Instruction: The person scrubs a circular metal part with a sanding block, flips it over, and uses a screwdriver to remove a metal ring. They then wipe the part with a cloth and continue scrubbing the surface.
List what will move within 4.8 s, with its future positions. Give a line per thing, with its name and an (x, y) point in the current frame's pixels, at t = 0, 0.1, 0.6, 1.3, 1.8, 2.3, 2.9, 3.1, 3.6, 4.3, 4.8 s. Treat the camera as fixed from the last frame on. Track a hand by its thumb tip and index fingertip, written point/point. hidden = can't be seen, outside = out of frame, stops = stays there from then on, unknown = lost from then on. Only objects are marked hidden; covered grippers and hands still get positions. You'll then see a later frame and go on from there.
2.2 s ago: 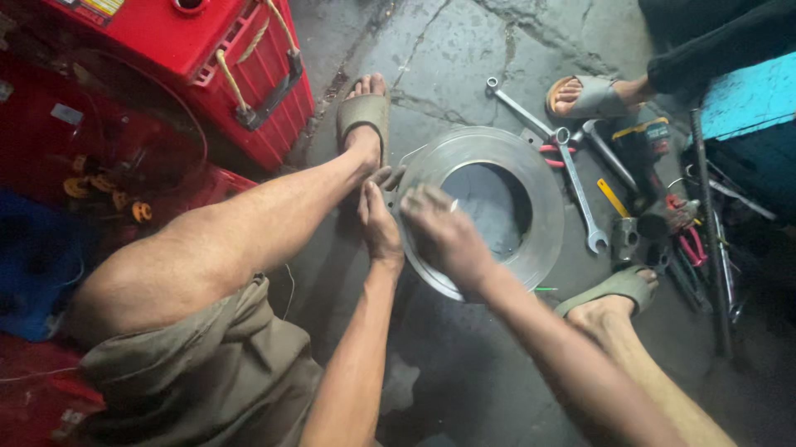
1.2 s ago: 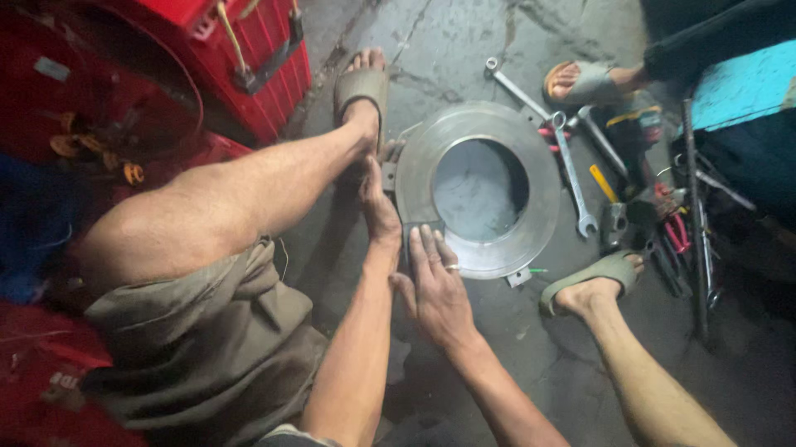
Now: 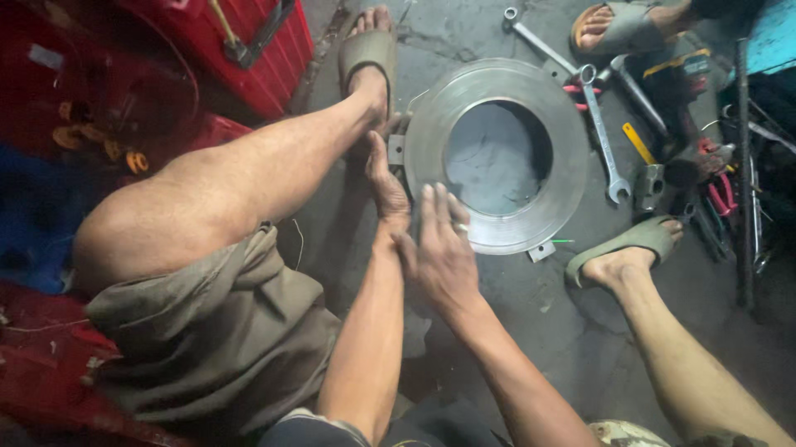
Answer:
dark sanding block: (434, 211) (441, 194) (451, 219) (547, 235) (500, 237) (515, 236) (528, 217) (517, 228) (533, 218) (534, 234) (562, 235)
left hand: (370, 130)/(404, 113) (372, 131)/(403, 113) (398, 131)/(411, 109) (401, 131)/(413, 108) (398, 127)/(411, 105) (398, 128)/(414, 108) (397, 129)/(409, 110) (399, 130)/(412, 108) (429, 138)/(415, 111) (396, 128)/(409, 107) (413, 139)/(413, 116)
right hand: (410, 242)/(442, 197) (414, 241)/(441, 196) (423, 259)/(455, 214) (513, 245)/(545, 222) (480, 269)/(517, 229) (480, 258)/(523, 216) (501, 215)/(560, 185) (489, 218)/(546, 190) (512, 205)/(563, 182) (501, 240)/(547, 199) (494, 262)/(545, 224)

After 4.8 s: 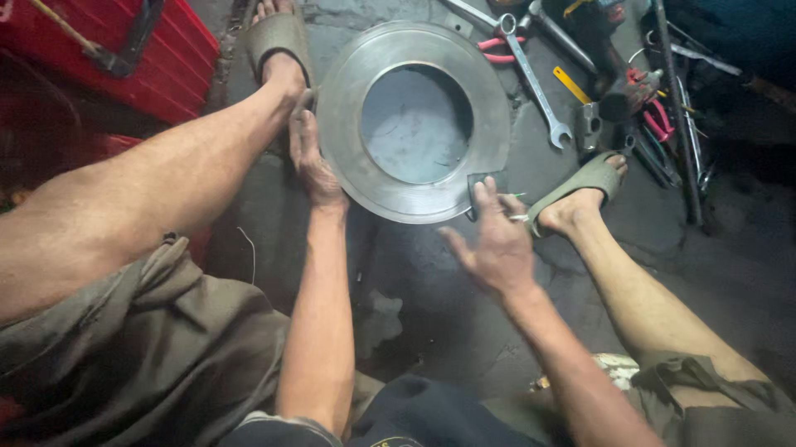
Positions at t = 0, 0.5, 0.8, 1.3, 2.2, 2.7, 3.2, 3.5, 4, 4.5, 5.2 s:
dark sanding block: (486, 194) (464, 200) (460, 200) (481, 200) (475, 213) (426, 224) (397, 224) (432, 228) (396, 221) (372, 207) (419, 217)
left hand: (317, 128)/(314, 104) (298, 119)/(310, 95) (297, 121)/(309, 93) (297, 119)/(306, 95) (301, 119)/(312, 94) (305, 117)/(315, 94) (299, 116)/(309, 92) (291, 118)/(301, 94) (294, 116)/(303, 91) (294, 115)/(303, 91) (303, 116)/(306, 92)
right hand: (428, 234)/(467, 186) (407, 247)/(450, 191) (419, 236)/(452, 189) (421, 235)/(461, 192) (411, 254)/(451, 203) (387, 267)/(422, 216) (376, 275)/(406, 228) (391, 264)/(423, 215) (389, 273)/(407, 227) (394, 270)/(390, 225) (410, 266)/(411, 215)

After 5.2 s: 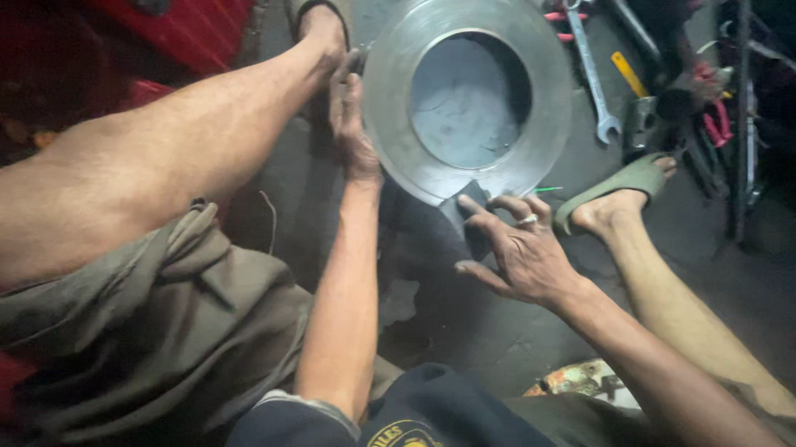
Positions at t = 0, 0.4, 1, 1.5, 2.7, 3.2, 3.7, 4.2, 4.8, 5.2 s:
round metal clutch pressure plate: (468, 99) (467, 98) (471, 94) (471, 94) (471, 103) (466, 99) (465, 102) (465, 119) (466, 108) (460, 116)
dark sanding block: (465, 211) (446, 194) (447, 188) (415, 171) (396, 140) (378, 84) (383, 95) (401, 121) (473, 102) (599, 135)
left hand: (354, 82)/(359, 55) (349, 77)/(358, 50) (365, 85)/(356, 56) (349, 79)/(357, 51) (345, 97)/(351, 66) (358, 101)/(337, 70) (330, 80)/(342, 52) (331, 92)/(350, 62) (324, 83)/(343, 54) (345, 72)/(314, 57)
right hand: (447, 262)/(457, 208) (433, 246)/(443, 177) (423, 238)/(433, 156) (383, 229)/(412, 163) (342, 148)/(406, 98) (347, 122)/(410, 92) (335, 97)/(409, 63) (366, 109)/(423, 98) (478, 99)/(487, 68) (609, 132)/(631, 98)

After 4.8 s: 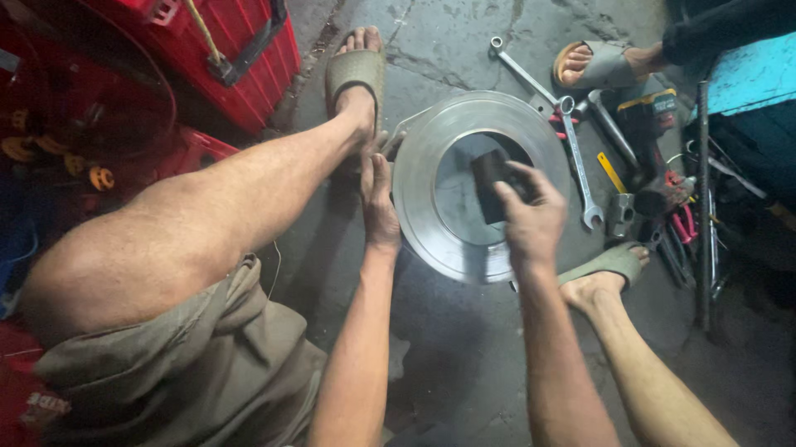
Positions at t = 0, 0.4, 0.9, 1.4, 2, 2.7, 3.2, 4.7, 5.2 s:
round metal clutch pressure plate: (483, 186) (476, 192) (476, 192) (476, 192) (476, 192) (491, 227) (554, 262) (447, 228) (445, 215)
dark sanding block: (494, 186) (607, 231) (659, 312) (706, 341) outside outside outside (734, 360) (561, 339)
left hand: (372, 157)/(387, 132) (392, 152)/(364, 133) (513, 177)/(476, 123) (584, 283)/(587, 262) (609, 311)/(586, 279) (506, 334)/(515, 294) (705, 263)/(670, 270) (381, 206)/(376, 215) (369, 207)/(374, 208)
right hand: (499, 185)/(509, 160) (609, 227)/(627, 202) (648, 305)/(662, 286) (671, 316)/(691, 297) (721, 356)/(727, 336) (754, 379)/(767, 361) outside (657, 326)/(662, 314) (547, 307)/(533, 296)

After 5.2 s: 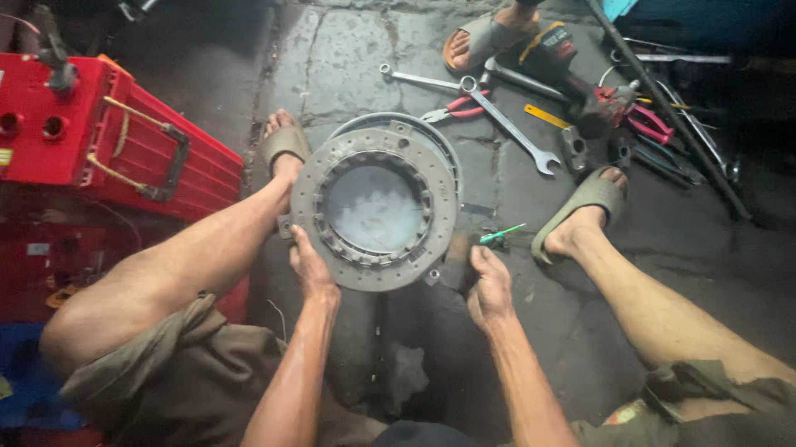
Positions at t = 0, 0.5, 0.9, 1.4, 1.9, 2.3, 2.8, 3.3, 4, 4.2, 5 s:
round metal clutch pressure plate: (373, 209) (375, 206) (378, 196) stops
dark sanding block: (460, 261) (452, 263) (468, 244) (477, 290) (445, 280) stops
small green screwdriver: (500, 233) (500, 233) (500, 233) (500, 233) (500, 233) (495, 234) (497, 229) (512, 225) (464, 180) (453, 179) (457, 170)
thin metal retaining ring: (373, 209) (373, 206) (376, 195) stops
left hand: (293, 227)/(313, 228) (268, 223)/(296, 207) (276, 221)/(311, 236) (287, 218)/(284, 216) (370, 219)/(355, 200) (366, 221)/(360, 206) (367, 221)/(364, 212) (361, 218)/(357, 207) stops
right hand: (481, 245)/(471, 241) (480, 251)/(469, 248) (492, 227)/(482, 227) (490, 271)/(492, 271) (486, 248)/(493, 262) (488, 241)/(508, 247) (477, 239)/(501, 237) (523, 228)/(517, 224) (488, 174)/(482, 173) (475, 171)/(466, 173) (475, 158)/(474, 162)

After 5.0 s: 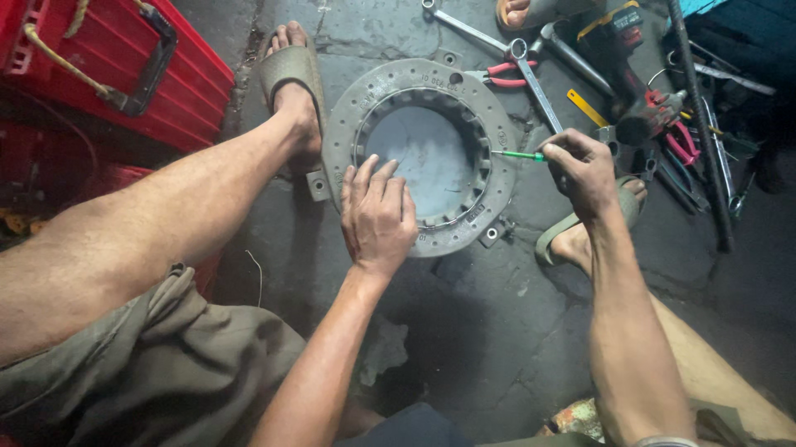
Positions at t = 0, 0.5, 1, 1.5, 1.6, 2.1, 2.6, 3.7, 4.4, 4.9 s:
small green screwdriver: (522, 155) (515, 148) (541, 138) (612, 212) (633, 215) (647, 225) (656, 228) (639, 292) (497, 258) (493, 227)
thin metal retaining ring: (422, 158) (422, 158) (422, 158) (422, 158) (422, 158) (410, 171) (402, 161) (540, 308) (492, 299) (483, 292)
left hand: (405, 190)/(401, 180) (404, 189)/(402, 180) (411, 187)/(403, 178) (452, 238)/(457, 225) (459, 234)/(461, 229) (465, 239)/(470, 232) (463, 217)/(450, 208) (515, 255)/(521, 279) (488, 284)/(473, 276) (435, 210)/(433, 211)
right hand: (549, 146)/(545, 150) (532, 127)/(533, 148) (537, 143)/(526, 168) (641, 209)/(603, 220) (643, 218)/(610, 226) (675, 237)/(632, 242) (675, 235)/(631, 240) (658, 289)/(644, 282) (503, 274)/(510, 258) (505, 235)/(512, 220)

